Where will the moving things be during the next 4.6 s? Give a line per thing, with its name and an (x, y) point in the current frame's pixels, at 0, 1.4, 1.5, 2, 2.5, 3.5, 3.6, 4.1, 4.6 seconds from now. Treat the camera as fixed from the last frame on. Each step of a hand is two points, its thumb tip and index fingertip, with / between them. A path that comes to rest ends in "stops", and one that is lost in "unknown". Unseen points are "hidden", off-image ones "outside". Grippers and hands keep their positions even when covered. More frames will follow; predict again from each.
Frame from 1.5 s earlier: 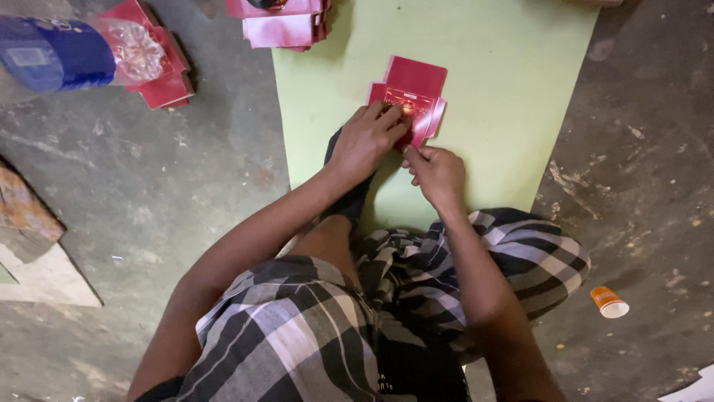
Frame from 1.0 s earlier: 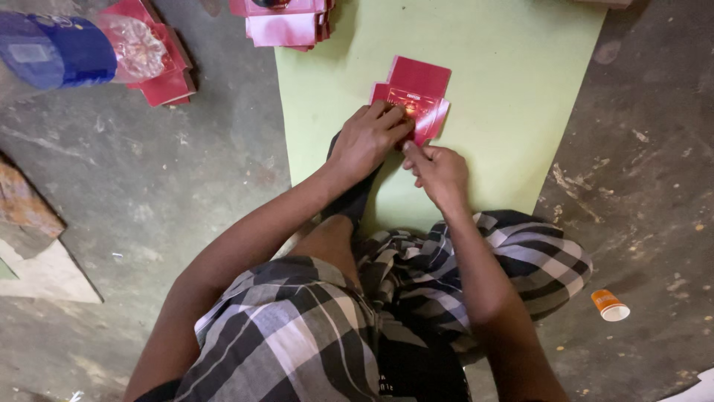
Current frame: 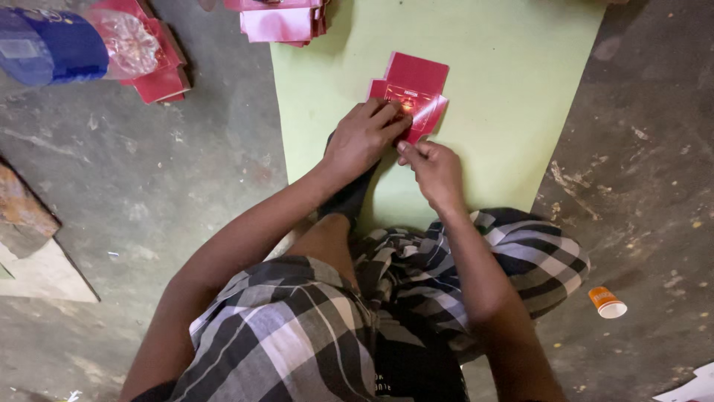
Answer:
left hand: (397, 138)/(411, 113) (372, 104)/(360, 59) (371, 110)/(361, 63) (369, 108)/(352, 57) (372, 101)/(376, 75) (377, 95)/(382, 66) (377, 94)/(382, 68) (381, 91)/(385, 64) (385, 91)/(389, 64)
right hand: (400, 145)/(402, 165) (393, 157)/(392, 153) (391, 157)/(390, 153) (392, 159)/(389, 155) stops

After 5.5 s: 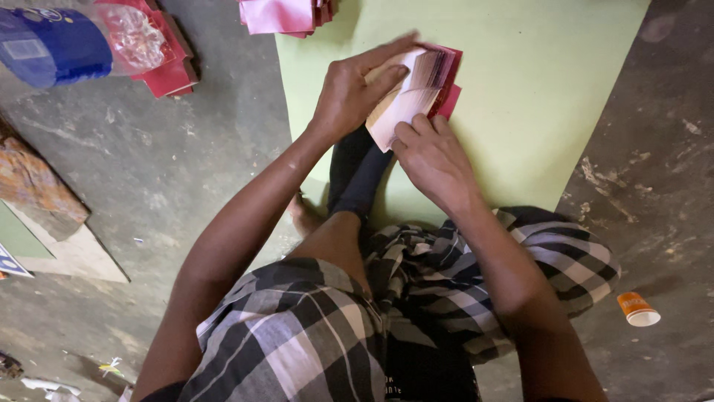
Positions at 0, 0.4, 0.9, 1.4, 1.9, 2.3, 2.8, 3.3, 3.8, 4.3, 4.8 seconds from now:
left hand: (409, 71)/(415, 43) (408, 70)/(419, 43) (413, 70)/(418, 43) (419, 70)/(423, 37) (406, 87)/(418, 43) (417, 140)/(432, 113) (425, 101)/(437, 81) (401, 87)/(392, 34) (397, 91)/(385, 32) (402, 85)/(406, 47) (403, 82)/(402, 40)
right hand: (404, 154)/(402, 152) (401, 154)/(399, 153) (400, 154)/(399, 153) (400, 153)/(398, 151) (441, 124)/(465, 100) (431, 139)/(434, 150) (416, 146)/(418, 148) (419, 149)/(414, 145) stops

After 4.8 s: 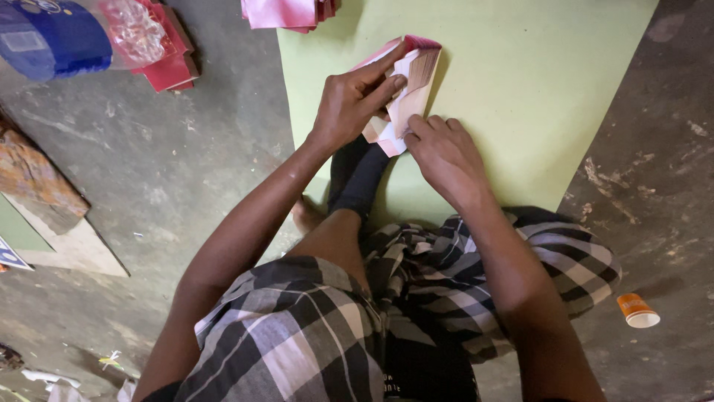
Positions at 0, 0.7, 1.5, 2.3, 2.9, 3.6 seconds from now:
left hand: (405, 79)/(406, 37) (403, 78)/(410, 45) (407, 73)/(411, 42) (410, 75)/(411, 42) (413, 73)/(413, 39) (416, 69)/(419, 34)

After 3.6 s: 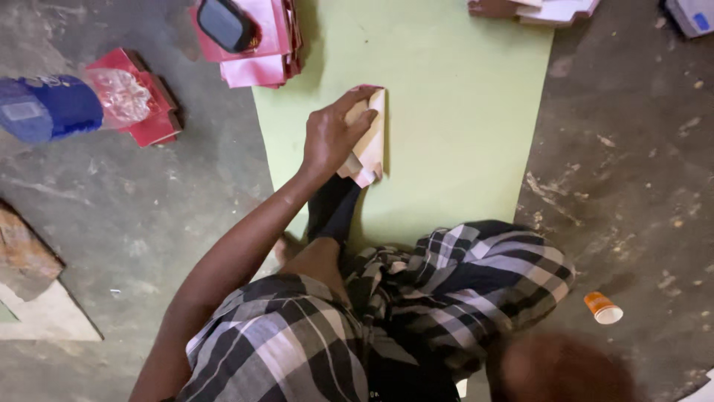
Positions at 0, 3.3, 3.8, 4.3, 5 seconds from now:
thin stack of red box blanks: (367, 134) (406, 136) stops
thick stack of red box blanks: hidden hidden outside (347, 148) (335, 156)

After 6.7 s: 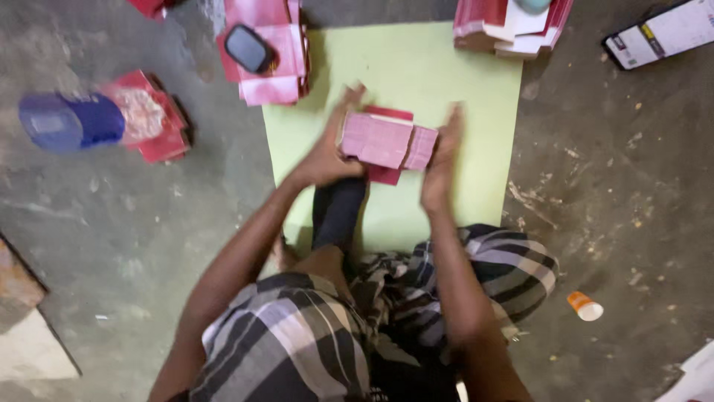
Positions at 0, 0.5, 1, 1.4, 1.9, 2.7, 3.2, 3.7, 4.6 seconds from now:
thick stack of red box blanks: (387, 141) (395, 148) (422, 150) (477, 149) (490, 153) stops
left hand: (371, 163)/(365, 79) (383, 160)/(390, 101) (417, 171)/(398, 129) (464, 149)/(437, 116) (447, 173)/(473, 152) (463, 155)/(465, 123) (463, 148)/(459, 105) stops
right hand: (441, 140)/(459, 98) (394, 169)/(420, 125) (426, 183)/(454, 148) (473, 166)/(471, 156) (458, 187)/(453, 203) (436, 199)/(439, 200) (440, 202)/(439, 196) stops

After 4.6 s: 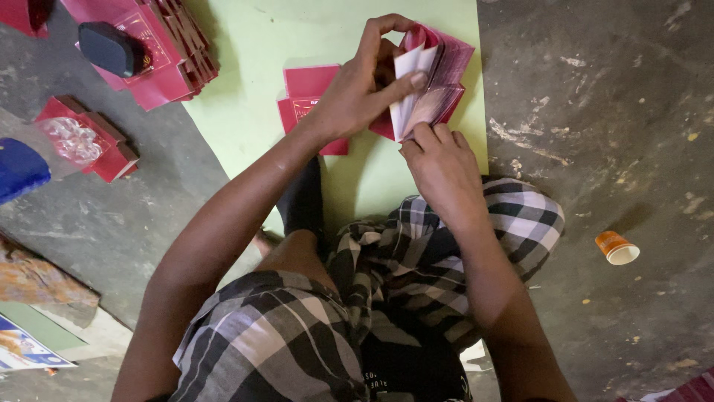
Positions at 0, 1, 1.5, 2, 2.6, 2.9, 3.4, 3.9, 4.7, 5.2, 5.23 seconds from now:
thin stack of red box blanks: (307, 105) (307, 105) (307, 105) (307, 105) (307, 105) (307, 105) (324, 108) (275, 137) (280, 121) stops
thick stack of red box blanks: (428, 86) (429, 84) (429, 85) (430, 84) (435, 84) (394, 102) stops
few red box blanks: hidden hidden hidden hidden hidden (437, 76) (459, 69) (340, 69) hidden hidden hidden
left hand: (423, 81)/(409, 24) (415, 71)/(421, 43) (420, 72)/(416, 48) (420, 74)/(422, 63) (419, 66)/(413, 55) (418, 80)/(415, 29) (346, 88)/(329, 50) (245, 120)/(243, 88) (286, 129)/(276, 101) stops
right hand: (410, 158)/(411, 151) (411, 159)/(413, 153) (410, 159)/(412, 154) (410, 157)/(412, 154) (460, 117)/(455, 122) (453, 103)/(453, 85) (485, 99)/(496, 85) (374, 111)/(368, 91) (315, 119)/(324, 64) (317, 121)/(316, 82) (317, 123)/(315, 83)

